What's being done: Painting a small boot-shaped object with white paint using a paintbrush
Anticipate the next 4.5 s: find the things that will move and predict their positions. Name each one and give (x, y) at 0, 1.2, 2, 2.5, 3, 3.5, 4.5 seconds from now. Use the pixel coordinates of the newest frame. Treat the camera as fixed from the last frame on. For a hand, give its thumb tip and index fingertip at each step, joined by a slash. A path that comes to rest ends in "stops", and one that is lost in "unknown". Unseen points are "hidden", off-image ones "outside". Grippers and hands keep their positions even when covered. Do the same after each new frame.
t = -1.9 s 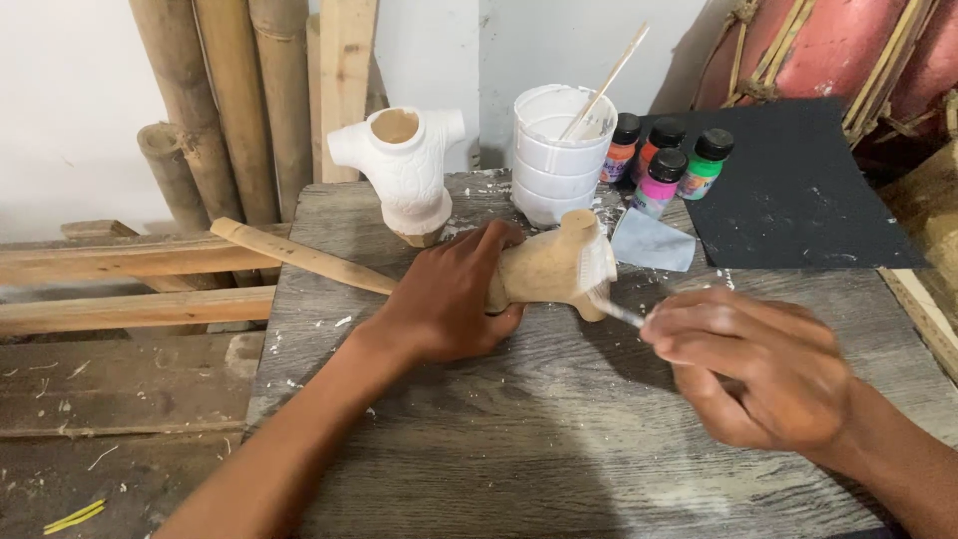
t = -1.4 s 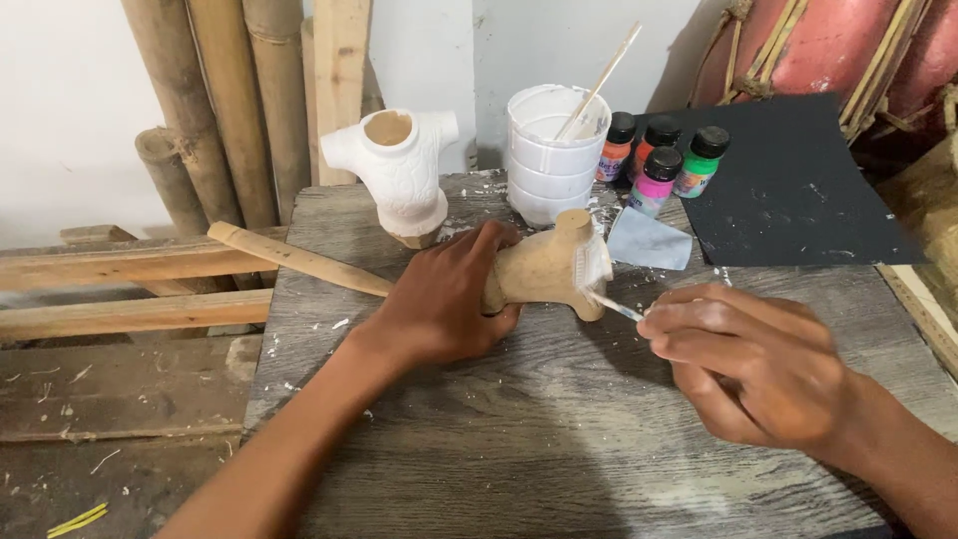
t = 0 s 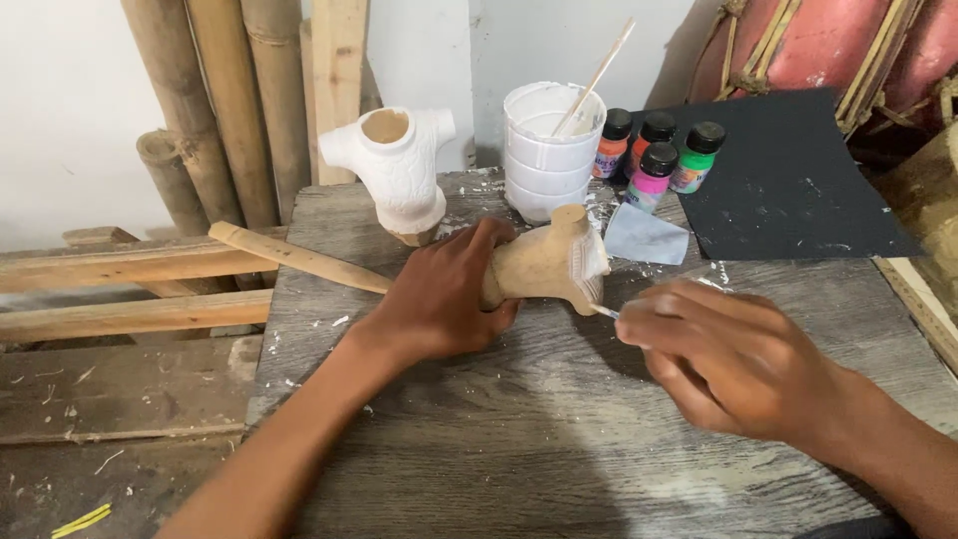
tan carved wooden figure: (540, 262) (541, 268) (550, 268) (553, 280) (552, 281) (553, 281) (545, 241)
blue-handled paintbrush: (614, 314) (567, 101) (621, 47) (670, 86) (705, 79) (704, 95) (712, 239)
left hand: (512, 309)/(509, 243) (513, 307)/(503, 254) (516, 305)/(522, 238) (520, 315)/(533, 246) (524, 316)/(532, 246) (531, 315)/(531, 249) (526, 277)/(518, 206)
right hand: (653, 338)/(628, 329) (558, 119)/(550, 135) outside (669, 73)/(699, 56) (733, 45)/(764, 40) (730, 78)/(760, 70) (731, 232)/(760, 201)

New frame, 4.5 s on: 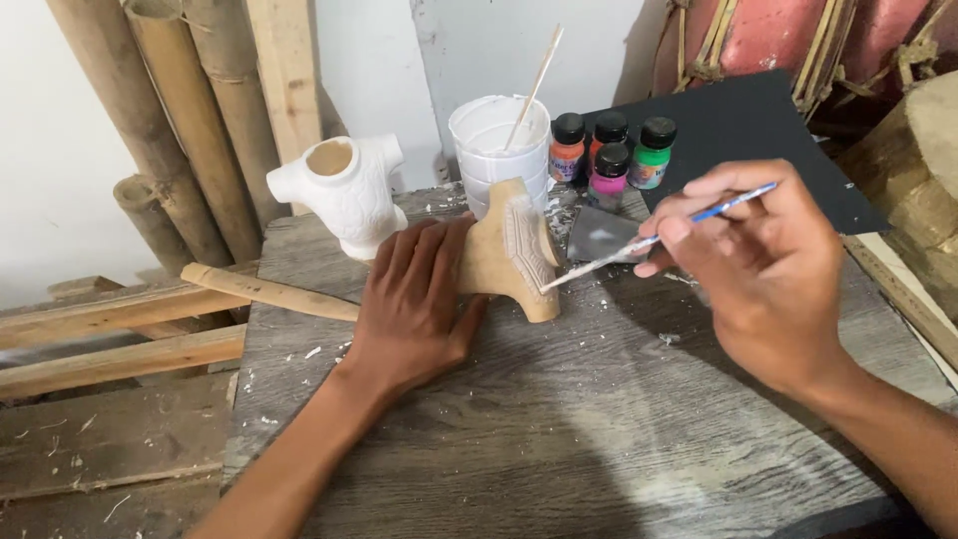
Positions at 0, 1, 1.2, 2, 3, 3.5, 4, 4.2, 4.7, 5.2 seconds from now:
blue-handled paintbrush: (653, 240) (624, 288) (601, 287) (587, 291) (590, 297) (597, 305) (600, 313) (600, 311) (612, 310) (621, 304)
right hand: (669, 232)/(694, 198) (652, 292)/(680, 289) (637, 298)/(671, 303) (628, 313)/(649, 314) (620, 316)/(648, 322) (628, 322)/(652, 323) (632, 324)/(651, 324) (640, 322)/(656, 324) (649, 315)/(666, 312) (650, 308)/(670, 297)

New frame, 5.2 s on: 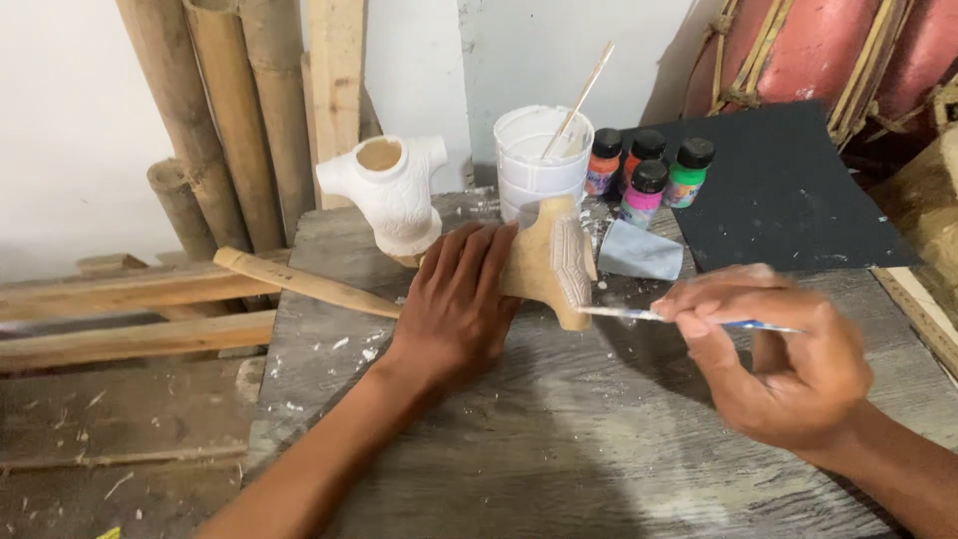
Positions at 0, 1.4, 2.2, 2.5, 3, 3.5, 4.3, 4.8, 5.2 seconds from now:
tan carved wooden figure: (542, 262) (543, 262) (543, 265) (544, 267) (544, 267) (543, 266) (533, 266) (523, 255) (505, 259)
blue-handled paintbrush: (663, 316) (657, 311) (652, 306) (649, 307) (641, 309) (648, 318) (653, 323) (712, 321) (699, 324)
left hand: (512, 291)/(509, 228) (520, 295)/(512, 226) (513, 289)/(514, 230) (512, 289)/(516, 231) (509, 285)/(517, 232) (519, 284)/(514, 229) (500, 290)/(505, 234) (516, 289)/(486, 229) (505, 281)/(475, 230)
right hand: (693, 322)/(715, 312) (687, 317)/(715, 305) (686, 316)/(712, 311) (678, 312)/(707, 305) (676, 320)/(697, 315) (683, 329)/(700, 316) (693, 334)/(719, 329) (744, 327)/(799, 314) (738, 336)/(778, 320)

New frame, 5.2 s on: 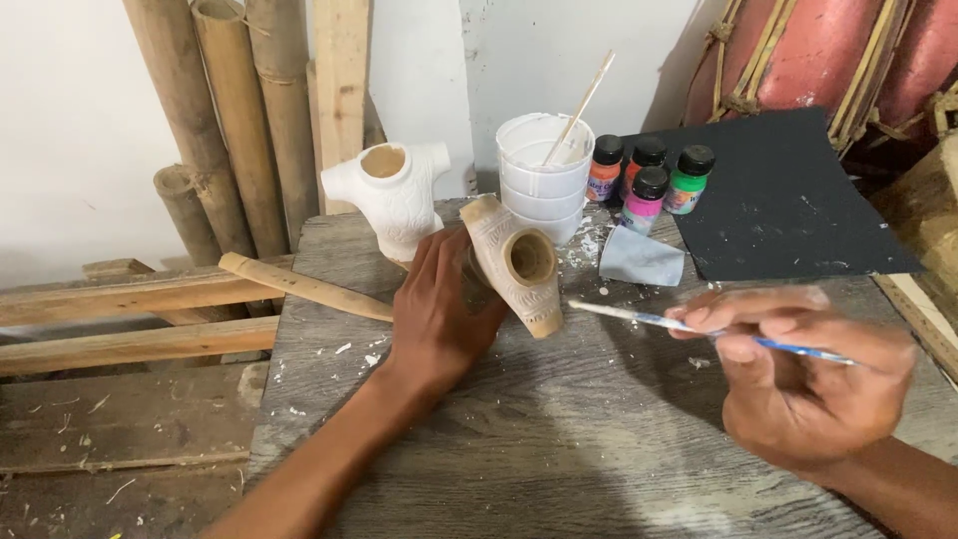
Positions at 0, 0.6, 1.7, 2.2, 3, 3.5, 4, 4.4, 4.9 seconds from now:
tan carved wooden figure: (506, 265) (515, 265) (524, 263) (523, 266) (522, 266) (524, 269) stops
blue-handled paintbrush: (698, 329) (633, 344) (616, 373) (617, 385) (614, 391) (630, 376) (621, 371) (632, 365) (643, 348)
left hand: (506, 286)/(476, 236) (508, 282)/(485, 229) (507, 285)/(489, 230) (504, 286)/(490, 233) (505, 284)/(489, 232) (506, 283)/(491, 231) stops
right hand: (736, 342)/(776, 326) (699, 370)/(709, 381) (648, 411)/(667, 436) (658, 443)/(665, 453) (646, 454)/(653, 464) (668, 430)/(665, 443) (659, 429)/(657, 411) (678, 425)/(671, 405) (680, 397)/(681, 392)

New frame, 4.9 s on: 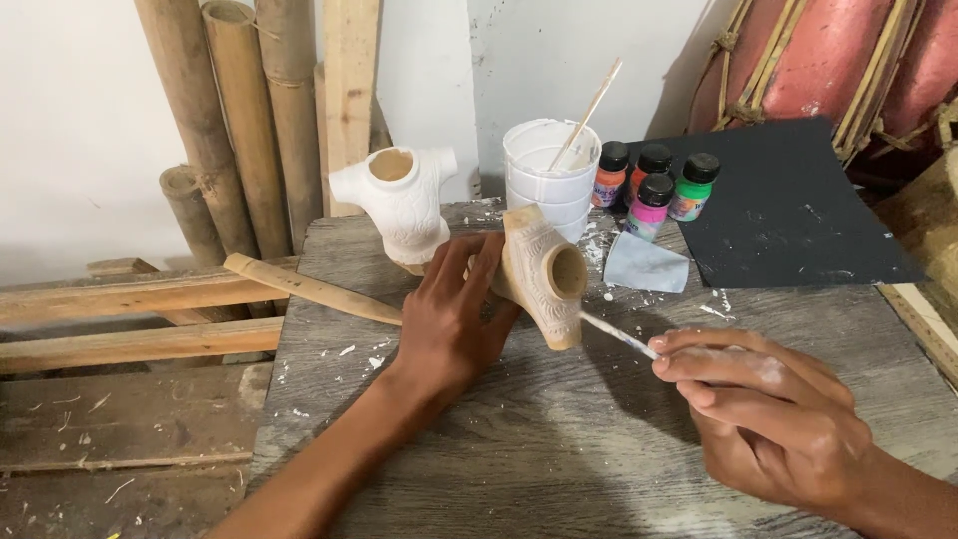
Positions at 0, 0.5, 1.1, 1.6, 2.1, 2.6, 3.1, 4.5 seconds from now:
tan carved wooden figure: (534, 277) (536, 277) (542, 283) (544, 282) (549, 288) (557, 296) stops
blue-handled paintbrush: (651, 352) (647, 364) (650, 368) (719, 261) (675, 122) (568, 124) (570, 117) (705, 204)
left hand: (513, 294)/(506, 235) (514, 290)/(505, 238) (510, 295)/(510, 242) (507, 293)/(515, 242) (510, 296)/(520, 248) (514, 294)/(529, 249) stops
right hand: (688, 401)/(690, 396) (684, 407)/(694, 414) (674, 420)/(683, 439) (765, 274)/(769, 266) (700, 96)/(698, 90) (574, 125)/(555, 143) (581, 97)/(567, 109) (741, 189)/(760, 163)

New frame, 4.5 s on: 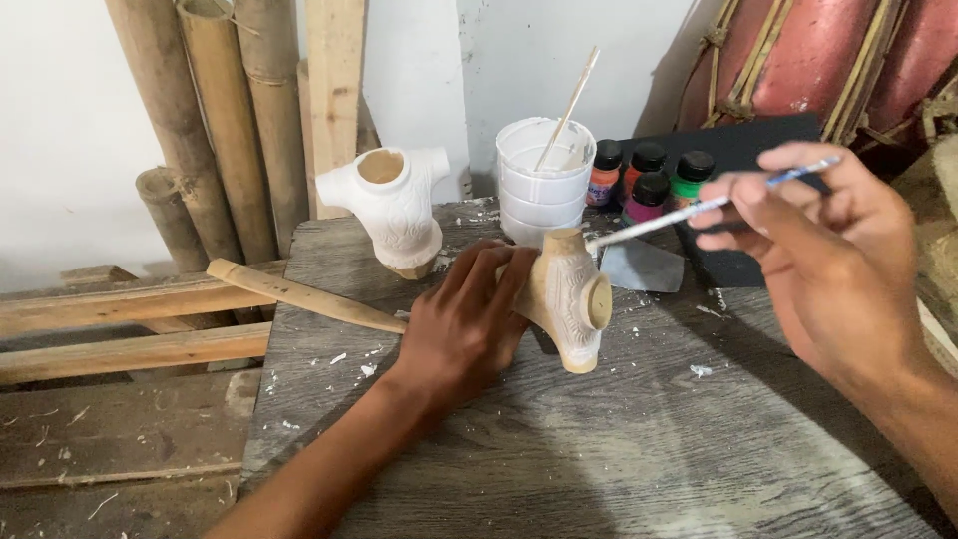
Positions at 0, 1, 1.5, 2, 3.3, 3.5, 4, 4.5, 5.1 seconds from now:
blue-handled paintbrush: (709, 205) (667, 324) (656, 337) (657, 355) (658, 366) (662, 370) (657, 375) (658, 373) (647, 362)
right hand: (747, 190)/(765, 164) (715, 350)/(737, 346) (691, 377)/(719, 386) (693, 402)/(697, 430) (699, 422)/(709, 432) (707, 429)/(701, 434) (677, 432)/(703, 444) (685, 427)/(687, 434) (689, 429)/(671, 420)

